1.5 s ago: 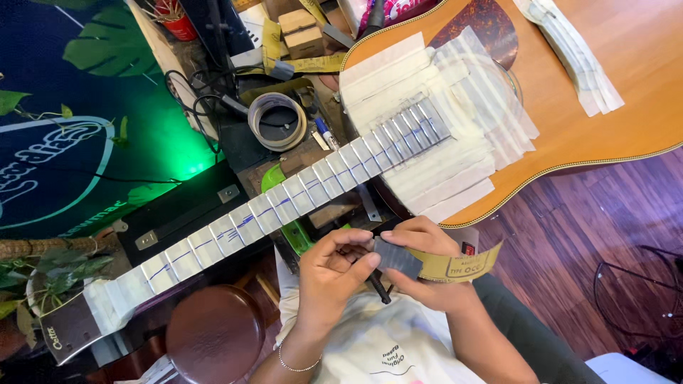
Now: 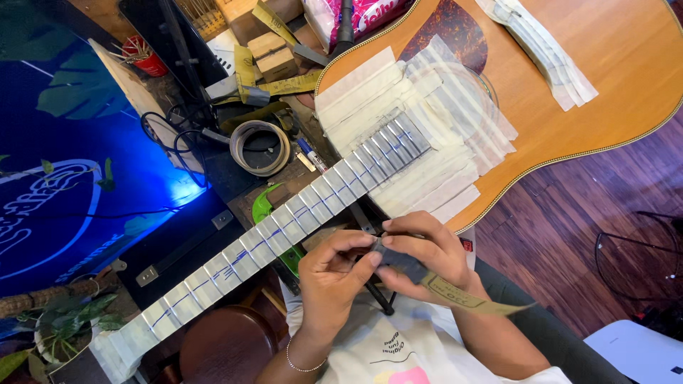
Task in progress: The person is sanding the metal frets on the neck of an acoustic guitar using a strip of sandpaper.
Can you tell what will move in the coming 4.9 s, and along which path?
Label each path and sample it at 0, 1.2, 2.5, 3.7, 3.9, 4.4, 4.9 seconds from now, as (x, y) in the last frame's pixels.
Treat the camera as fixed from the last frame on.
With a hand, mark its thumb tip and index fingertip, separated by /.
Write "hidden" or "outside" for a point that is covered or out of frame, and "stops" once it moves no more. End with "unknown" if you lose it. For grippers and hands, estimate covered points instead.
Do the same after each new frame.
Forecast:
600-grit sandpaper strip with yellow backing: (446, 288) (533, 237) (509, 231) (517, 232) (512, 232) (544, 258) (536, 244)
left hand: (378, 256)/(370, 242) (459, 191)/(463, 176) (452, 183)/(454, 171) (454, 184)/(459, 174) (450, 184)/(454, 171) (459, 212)/(454, 184) (445, 213)/(443, 188)
right hand: (381, 267)/(387, 243) (470, 193)/(463, 185) (496, 189)/(483, 194) (494, 184)/(481, 187) (493, 185)/(481, 187) (514, 209)/(502, 206) (481, 204)/(480, 206)

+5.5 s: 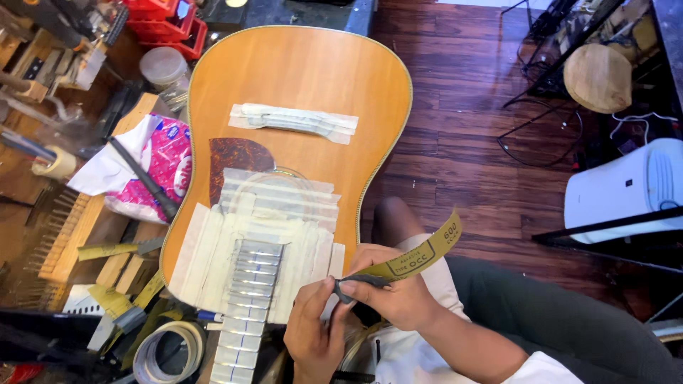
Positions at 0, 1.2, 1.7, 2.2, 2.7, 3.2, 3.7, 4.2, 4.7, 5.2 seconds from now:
600-grit sandpaper strip with yellow backing: (403, 266) (464, 270) (452, 296) (457, 264) (470, 277) (415, 243) (393, 247) (401, 250) (505, 268) (523, 288)
left hand: (343, 303)/(330, 282) (411, 305)/(415, 306) (387, 296)/(387, 283) (396, 291)/(398, 277) (392, 296)/(383, 277) (385, 310)/(358, 292) (358, 312)/(351, 298) (352, 314)/(348, 307) (433, 307)/(429, 295) (432, 310)/(418, 293)
right hand: (343, 285)/(352, 287) (427, 286)/(440, 295) (400, 306)/(392, 263) (400, 280)/(399, 283) (395, 286)/(392, 282) (386, 286)/(380, 288) (363, 295)/(358, 299) (359, 300)/(351, 302) (440, 293)/(430, 290) (437, 297)/(426, 291)

